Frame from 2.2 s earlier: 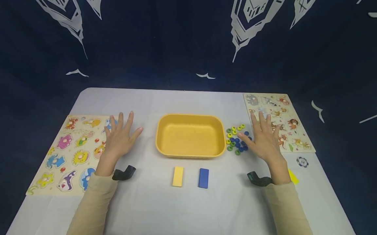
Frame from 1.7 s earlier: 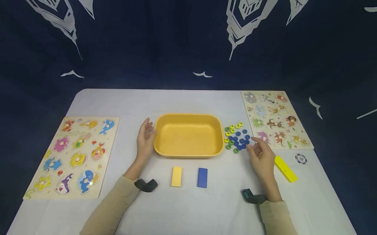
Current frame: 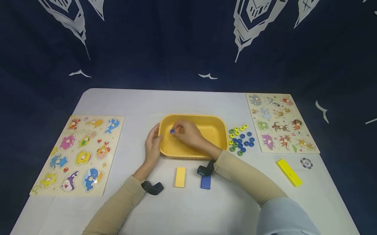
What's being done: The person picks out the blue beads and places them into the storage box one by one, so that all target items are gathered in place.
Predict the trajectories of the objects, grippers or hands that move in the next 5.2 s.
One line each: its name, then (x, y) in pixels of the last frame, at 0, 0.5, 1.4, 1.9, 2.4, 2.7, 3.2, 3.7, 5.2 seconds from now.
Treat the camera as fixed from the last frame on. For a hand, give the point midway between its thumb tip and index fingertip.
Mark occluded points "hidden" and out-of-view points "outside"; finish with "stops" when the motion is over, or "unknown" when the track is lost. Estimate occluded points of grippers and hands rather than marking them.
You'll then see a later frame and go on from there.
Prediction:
blue bead: (173, 131) (168, 138) stops
blue bead: (243, 149) (243, 149) (243, 149) (243, 149) (244, 149) (243, 137) (188, 125) (174, 135) (173, 137)
right hand: (178, 132) (173, 138) (249, 141) (251, 148) (249, 150) (246, 138) (193, 126) (179, 136) (259, 141)

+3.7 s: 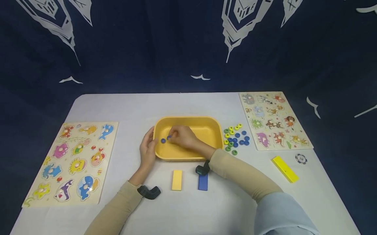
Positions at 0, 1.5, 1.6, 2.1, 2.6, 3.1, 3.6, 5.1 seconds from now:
blue bead: (247, 143) (247, 143) (247, 143) (248, 142) (249, 141) (213, 128) (173, 136) (172, 140)
right hand: (174, 138) (254, 139) (254, 140) (252, 142) (252, 141) (218, 129) (178, 136) (251, 139)

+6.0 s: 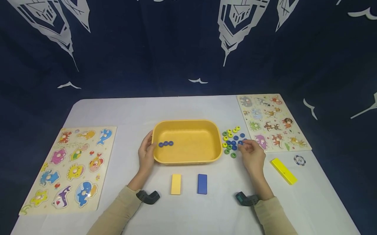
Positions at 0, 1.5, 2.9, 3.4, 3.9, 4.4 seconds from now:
blue bead: (241, 142) (174, 143) stops
blue bead: (245, 140) (245, 140) (244, 142) (231, 130) (183, 138) (178, 142)
right hand: (244, 142) (184, 139) (248, 141) (233, 131) (188, 139) (183, 142)

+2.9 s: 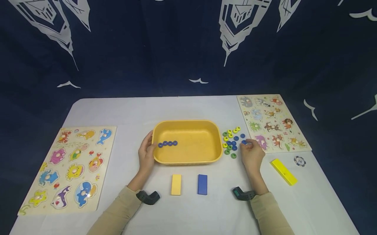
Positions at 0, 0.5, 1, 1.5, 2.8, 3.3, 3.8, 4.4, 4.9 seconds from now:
blue bead: (244, 142) (231, 130) (183, 139) (179, 142) stops
blue bead: (243, 136) (243, 136) (243, 136) (243, 136) (243, 136) (243, 135) (207, 129) (183, 142) (182, 142)
right hand: (248, 142) (234, 131) (188, 139) (184, 142) (247, 134) (247, 134) (212, 129) (187, 142) (205, 135)

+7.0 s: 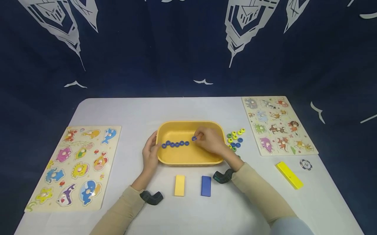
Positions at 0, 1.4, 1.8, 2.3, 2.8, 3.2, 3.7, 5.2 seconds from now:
blue bead: (194, 138) (185, 146) stops
blue bead: (240, 140) (240, 140) (240, 140) (241, 139) (219, 130) (194, 136) (188, 143) (186, 145)
right hand: (200, 139) (242, 133) (248, 137) (246, 139) (223, 131) (199, 138) (193, 144) (242, 145)

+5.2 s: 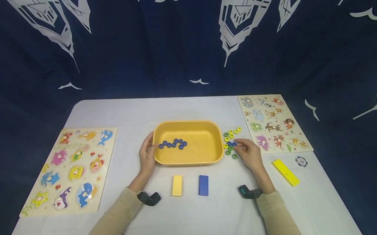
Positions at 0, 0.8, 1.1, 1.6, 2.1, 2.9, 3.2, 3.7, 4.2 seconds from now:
blue bead: (234, 144) (197, 132) (188, 139) (184, 141) stops
blue bead: (230, 144) (230, 144) (230, 144) (230, 144) (230, 144) (229, 143) (231, 142) (219, 130) (191, 139)
right hand: (239, 144) (202, 133) (193, 140) (193, 137) (233, 134) (234, 143) (235, 142) (223, 132) (197, 139)

